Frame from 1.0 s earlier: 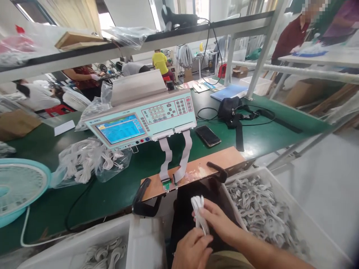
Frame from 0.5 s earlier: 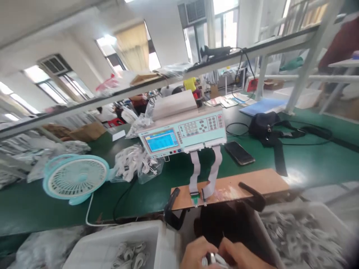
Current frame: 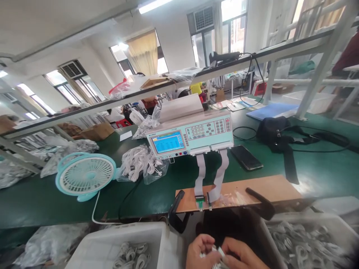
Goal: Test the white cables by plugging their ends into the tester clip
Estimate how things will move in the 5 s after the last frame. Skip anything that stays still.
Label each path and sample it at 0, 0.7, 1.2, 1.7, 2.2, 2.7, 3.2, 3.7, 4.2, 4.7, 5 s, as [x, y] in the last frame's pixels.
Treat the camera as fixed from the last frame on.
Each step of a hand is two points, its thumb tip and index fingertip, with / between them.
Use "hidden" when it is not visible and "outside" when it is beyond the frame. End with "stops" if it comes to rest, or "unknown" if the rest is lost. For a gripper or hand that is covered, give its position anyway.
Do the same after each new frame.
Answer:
coiled white cable: [218, 259] [212, 232] [208, 229] [207, 228] [207, 223] [211, 229] hidden hidden hidden hidden hidden
coiled white cable: hidden [211, 268] [203, 259] [207, 254] [211, 258] [215, 262] [219, 267] [228, 257] [226, 254] [218, 264] [213, 238]
left hand: [217, 249]/[213, 242] [206, 217]/[206, 218] [202, 213]/[206, 220] [204, 215]/[206, 219] [202, 210]/[204, 211] [206, 215]/[208, 217] [203, 216]/[208, 230] [216, 246]/[215, 238] [227, 255]/[225, 257] [212, 236]/[213, 247] [208, 224]/[207, 229]
right hand: [220, 250]/[224, 258] [211, 215]/[212, 220] [207, 210]/[213, 219] [206, 210]/[211, 219] [207, 210]/[206, 216] [207, 216]/[211, 224] [284, 261]/outside [231, 258]/[232, 257] [230, 249]/[233, 250] [220, 256]/[219, 261] [213, 217]/[215, 225]

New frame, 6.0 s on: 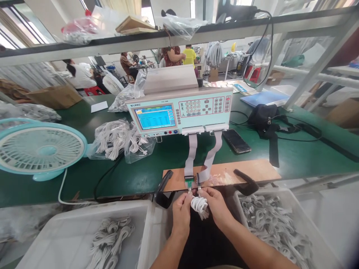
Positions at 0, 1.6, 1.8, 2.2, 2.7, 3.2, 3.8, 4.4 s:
coiled white cable: [200, 206] [197, 207] [199, 206] [205, 228] hidden hidden hidden hidden
coiled white cable: hidden hidden hidden [207, 241] [221, 240] [212, 223] [200, 208] [201, 205]
coiled white cable: hidden hidden hidden [199, 257] outside [206, 261] [193, 243] [193, 237]
right hand: [199, 190]/[201, 197] [196, 191]/[196, 195] [197, 191]/[199, 196] [207, 206]/[212, 212] [232, 239]/[226, 238] [210, 203]/[211, 212] [200, 193]/[202, 200] [199, 189]/[200, 198]

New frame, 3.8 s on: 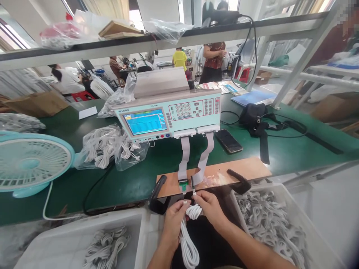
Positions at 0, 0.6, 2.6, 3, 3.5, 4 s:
coiled white cable: [195, 211] [195, 208] [208, 219] hidden hidden hidden
coiled white cable: [188, 248] [188, 242] hidden [226, 253] [208, 227] [198, 216]
left hand: [190, 202]/[192, 203] [186, 197]/[188, 207] [201, 205]/[202, 209] [215, 218]/[213, 211] [203, 213]/[201, 209] [194, 204]/[193, 206]
right hand: [194, 196]/[196, 204] [192, 193]/[194, 201] [212, 206]/[217, 213] [246, 229]/[243, 231] [212, 213]/[212, 218] [197, 196]/[200, 203]

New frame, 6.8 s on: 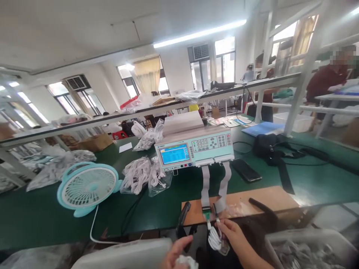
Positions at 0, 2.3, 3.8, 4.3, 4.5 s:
coiled white cable: hidden hidden outside outside [212, 261]
right hand: [215, 222]/[220, 231] [220, 220]/[221, 230] [218, 217]/[214, 223] stops

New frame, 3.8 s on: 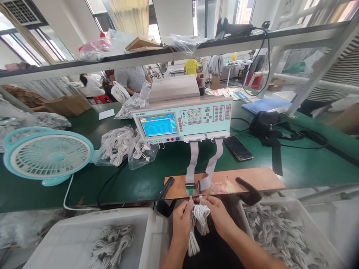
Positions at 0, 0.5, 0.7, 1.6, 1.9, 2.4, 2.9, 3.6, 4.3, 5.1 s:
coiled white cable: [202, 217] [201, 217] [201, 217] [200, 216] [203, 231] [202, 218] [203, 217] [201, 218] [201, 219] [203, 221]
coiled white cable: [192, 241] [188, 243] [189, 234] [191, 241] [195, 252] [190, 245] [183, 245] [188, 239] [189, 229] [199, 240]
left hand: [193, 201]/[195, 210] [194, 199]/[195, 209] [195, 196]/[196, 206] [195, 197]/[193, 207] [198, 206]/[203, 210] [197, 205]/[199, 213] [196, 207]/[199, 212] [192, 201]/[194, 209] [188, 198]/[193, 208] [196, 199]/[196, 208]
right hand: [202, 197]/[197, 200] [201, 200]/[197, 202] [201, 200]/[197, 203] [201, 203]/[200, 209] [206, 215]/[203, 225] [201, 202]/[205, 208] [200, 202]/[204, 207] [200, 199]/[202, 205] [200, 199]/[198, 207] [200, 198]/[199, 206]

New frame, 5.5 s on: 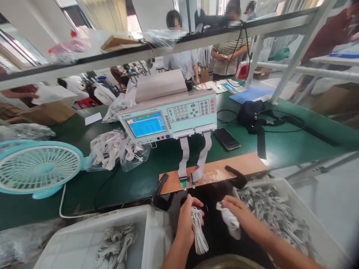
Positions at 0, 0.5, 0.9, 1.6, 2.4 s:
coiled white cable: [199, 230] [212, 225] [204, 224] [196, 224] [195, 208]
left hand: [191, 196]/[199, 205] [206, 203]/[206, 202] [203, 215]/[198, 202] [198, 209]/[193, 212] [193, 198]/[195, 205]
right hand: [223, 202]/[228, 211] [211, 216]/[207, 216] [205, 216]/[202, 216] [193, 211]/[198, 210] [193, 193]/[198, 199]

